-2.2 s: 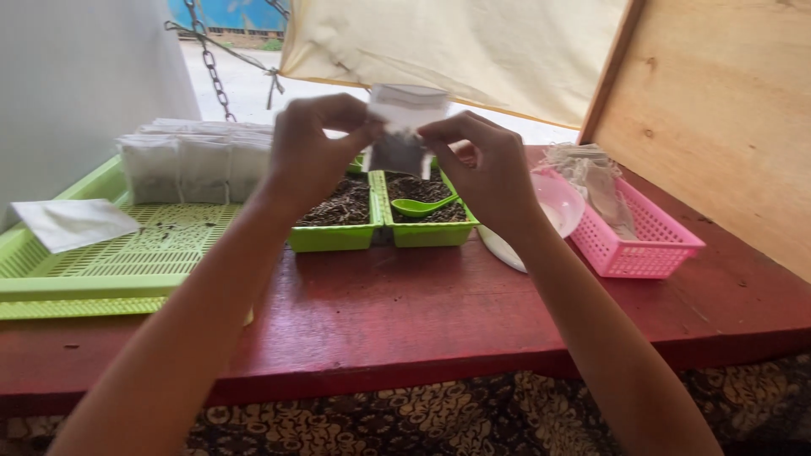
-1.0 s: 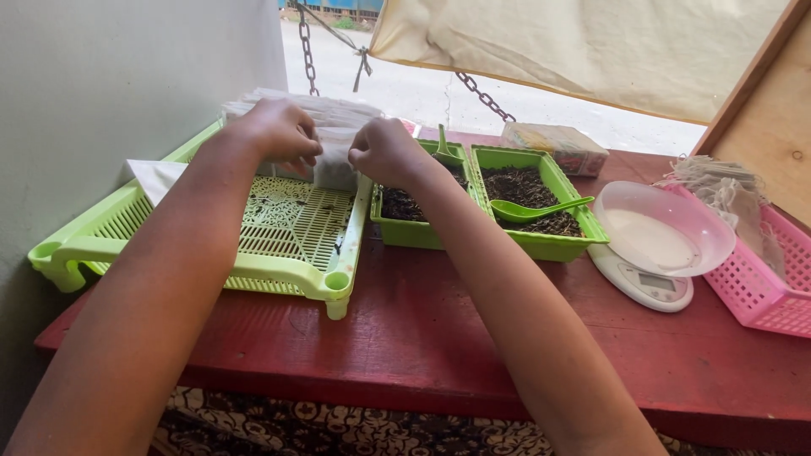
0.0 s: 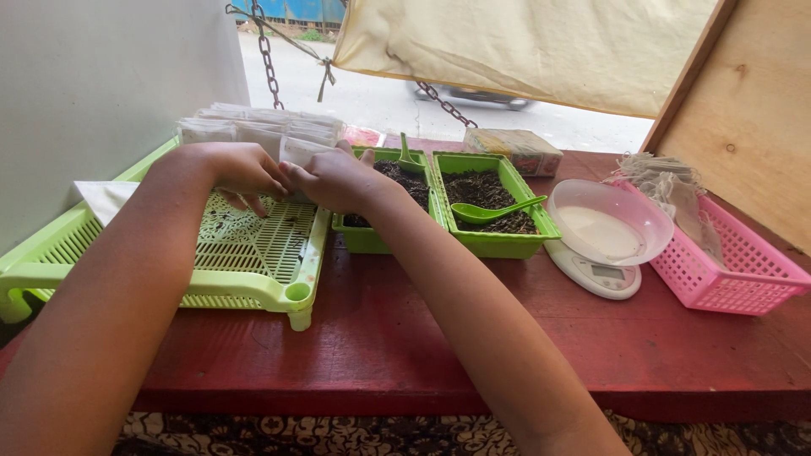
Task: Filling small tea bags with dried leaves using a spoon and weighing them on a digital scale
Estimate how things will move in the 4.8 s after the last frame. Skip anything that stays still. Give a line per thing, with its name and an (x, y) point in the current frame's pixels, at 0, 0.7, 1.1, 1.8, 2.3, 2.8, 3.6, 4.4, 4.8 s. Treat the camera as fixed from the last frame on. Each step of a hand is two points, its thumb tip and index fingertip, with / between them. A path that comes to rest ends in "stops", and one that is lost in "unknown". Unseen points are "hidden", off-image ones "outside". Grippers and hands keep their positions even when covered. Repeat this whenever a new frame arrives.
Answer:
white drawstring tea bag: hidden hidden hidden (693, 222) (728, 224) (618, 160) (520, 193) (522, 178) (516, 184)
left hand: (287, 195)/(293, 189) (428, 70)/(443, 69) (690, 215)/(695, 216) (694, 217)/(685, 217) (771, 180)/(706, 182) (597, 141)/(590, 148) (513, 194)/(511, 194) (512, 200)/(508, 195) (518, 196)/(518, 178)
right hand: (283, 162)/(298, 198) (616, 128)/(597, 132) (719, 206)/(704, 208) (681, 235)/(676, 230) (754, 190)/(742, 185) (696, 166)/(659, 147) (542, 178)/(532, 169) (536, 185)/(527, 182) (528, 191)/(516, 187)

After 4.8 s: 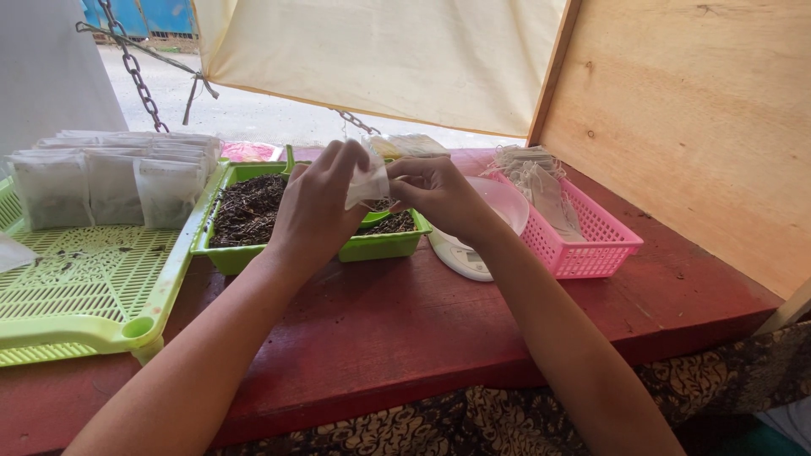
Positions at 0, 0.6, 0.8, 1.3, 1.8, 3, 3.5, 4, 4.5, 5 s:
white drawstring tea bag: (367, 180) (376, 202) (376, 202) (362, 189) (351, 185) (339, 175) (340, 176) (340, 175) (344, 176) (343, 180)
green plastic spoon: (375, 217) (375, 217) (375, 217) (375, 217) (377, 214) hidden (376, 189) (389, 191) stops
left hand: (372, 191)/(365, 174) (386, 237)/(386, 163) (385, 229)/(384, 176) (378, 206)/(368, 166) (367, 193)/(355, 165) (363, 182)/(345, 168) (365, 183)/(347, 169) (361, 187)/(341, 166) (366, 186)/(346, 170) (366, 192)/(350, 172)
right hand: (381, 185)/(371, 182) (389, 205)/(378, 187) (392, 209)/(377, 190) (399, 182)/(404, 174) (409, 206)/(416, 203) (389, 182)/(393, 191) (404, 174)/(388, 177) (413, 179)/(391, 182) (409, 173)/(398, 188) (425, 159)/(412, 172)

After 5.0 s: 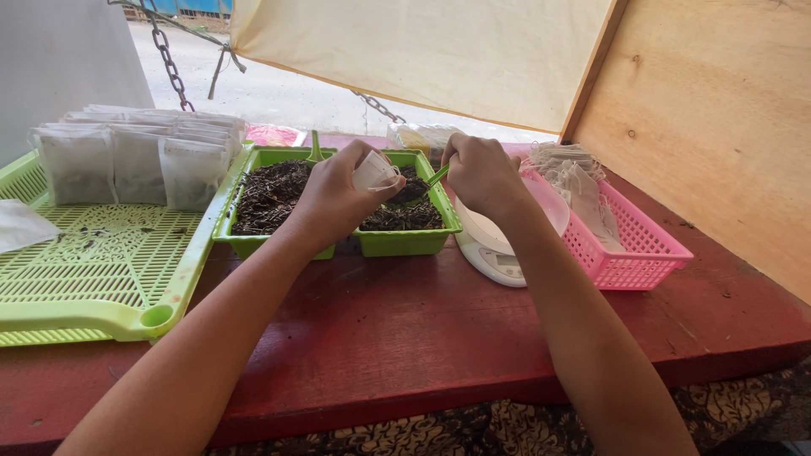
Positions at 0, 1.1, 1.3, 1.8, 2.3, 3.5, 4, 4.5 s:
white drawstring tea bag: (374, 174) (380, 187) (381, 189) (383, 184) (394, 183) (387, 164) (382, 158) (375, 153)
green plastic spoon: (422, 186) (430, 167) (428, 169) (422, 167) (430, 166) (410, 138) (395, 131) (404, 114)
left hand: (397, 187)/(381, 165) (404, 208)/(388, 176) (407, 207)/(390, 176) (410, 200)/(391, 158) (413, 204)/(406, 147) (409, 171)/(406, 151) (403, 160)/(402, 146) (396, 153)/(387, 132)
right hand: (460, 154)/(444, 167) (474, 137)/(454, 149) (469, 139)/(447, 149) (456, 138)/(439, 148) (439, 155)/(435, 150) (429, 133)/(427, 115) (434, 128)/(436, 110) (450, 116)/(456, 95)

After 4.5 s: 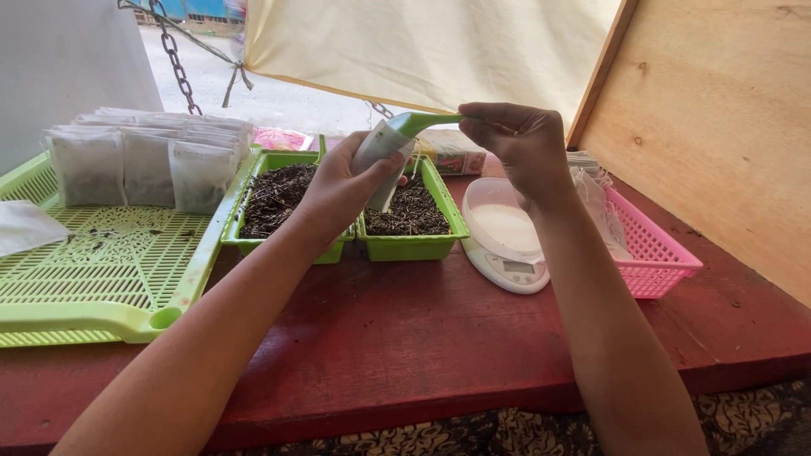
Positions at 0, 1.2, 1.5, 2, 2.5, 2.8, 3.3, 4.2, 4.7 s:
white drawstring tea bag: (381, 160) (387, 180) (390, 180) (397, 167) (409, 147) (401, 147) (385, 147) (369, 136) (385, 150)
green plastic spoon: (413, 124) (429, 183) (409, 182) (409, 182) (409, 182) (409, 182) (409, 182) (398, 198) (403, 204)
left hand: (402, 160)/(393, 139) (398, 152)/(398, 144) (391, 145)/(388, 134) (388, 132)/(385, 121) (405, 188)/(399, 156) (405, 161)/(391, 140) (395, 162)/(381, 134) (381, 158)/(371, 138) (394, 167)/(386, 142)
right hand: (456, 124)/(463, 103) (440, 192)/(439, 192) (430, 180)/(423, 165) (419, 165)/(414, 166) (441, 143)/(436, 143) (426, 148)/(424, 150) (414, 162)/(416, 151) (417, 216)/(419, 214) (426, 175)/(424, 179)

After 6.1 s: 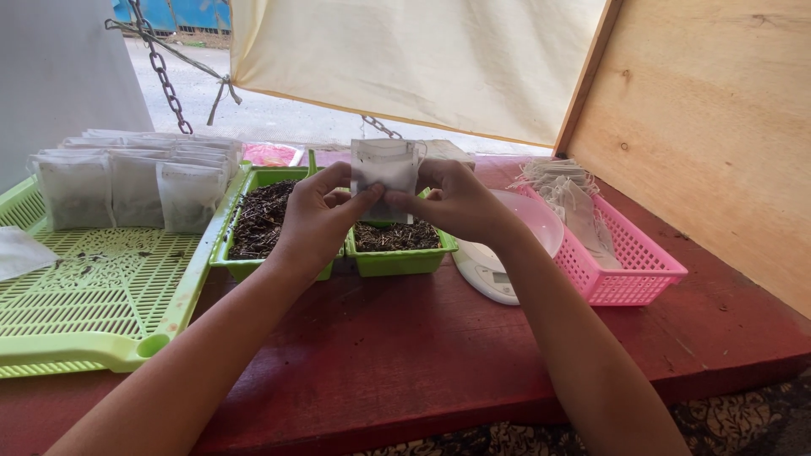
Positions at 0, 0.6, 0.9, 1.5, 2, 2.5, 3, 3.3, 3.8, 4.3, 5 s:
white drawstring tea bag: (384, 179) (386, 187) (383, 185) (412, 181) (540, 186) (517, 212) (513, 233) (512, 246) (511, 247) (511, 240) (511, 240)
left hand: (382, 192)/(377, 182) (385, 196)/(379, 194) (386, 185)/(377, 184) (410, 177)/(399, 184) (531, 184)/(514, 174) (519, 185)/(508, 182) (513, 205)/(501, 199) (517, 213)/(514, 208) (506, 232)/(497, 237) (486, 208)/(485, 200) (477, 181)/(467, 186)
right hand: (387, 196)/(385, 184) (394, 186)/(398, 183) (392, 191)/(394, 188) (418, 187)/(417, 182) (541, 205)/(568, 190) (558, 208)/(547, 223) (533, 225)/(531, 238) (527, 230)/(522, 242) (529, 234)/(536, 252) (563, 213)/(564, 226) (568, 215)/(574, 237)

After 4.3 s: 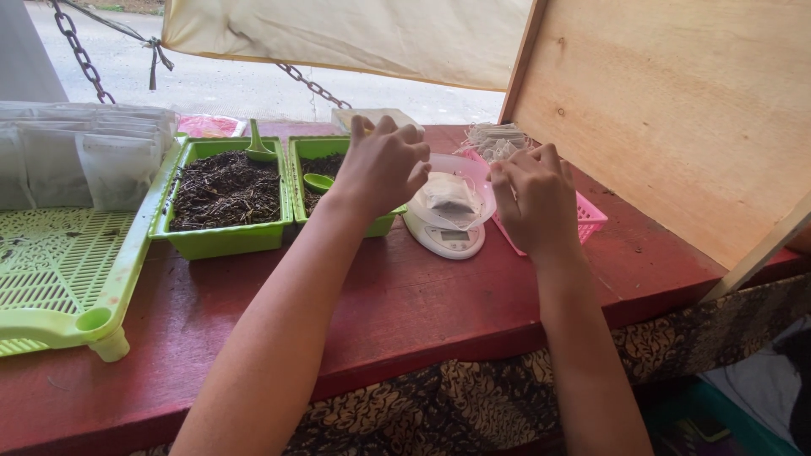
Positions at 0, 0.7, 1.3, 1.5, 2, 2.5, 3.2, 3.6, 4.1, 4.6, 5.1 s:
left hand: (426, 168)/(426, 161) (417, 142)/(409, 149) (420, 156)/(387, 174) (419, 165)/(383, 175) (411, 156)/(379, 167) (418, 165)/(390, 167) (420, 170)/(407, 164) (419, 171)/(409, 164) (425, 173)/(417, 166) (427, 170)/(424, 170) (427, 172)/(425, 171)

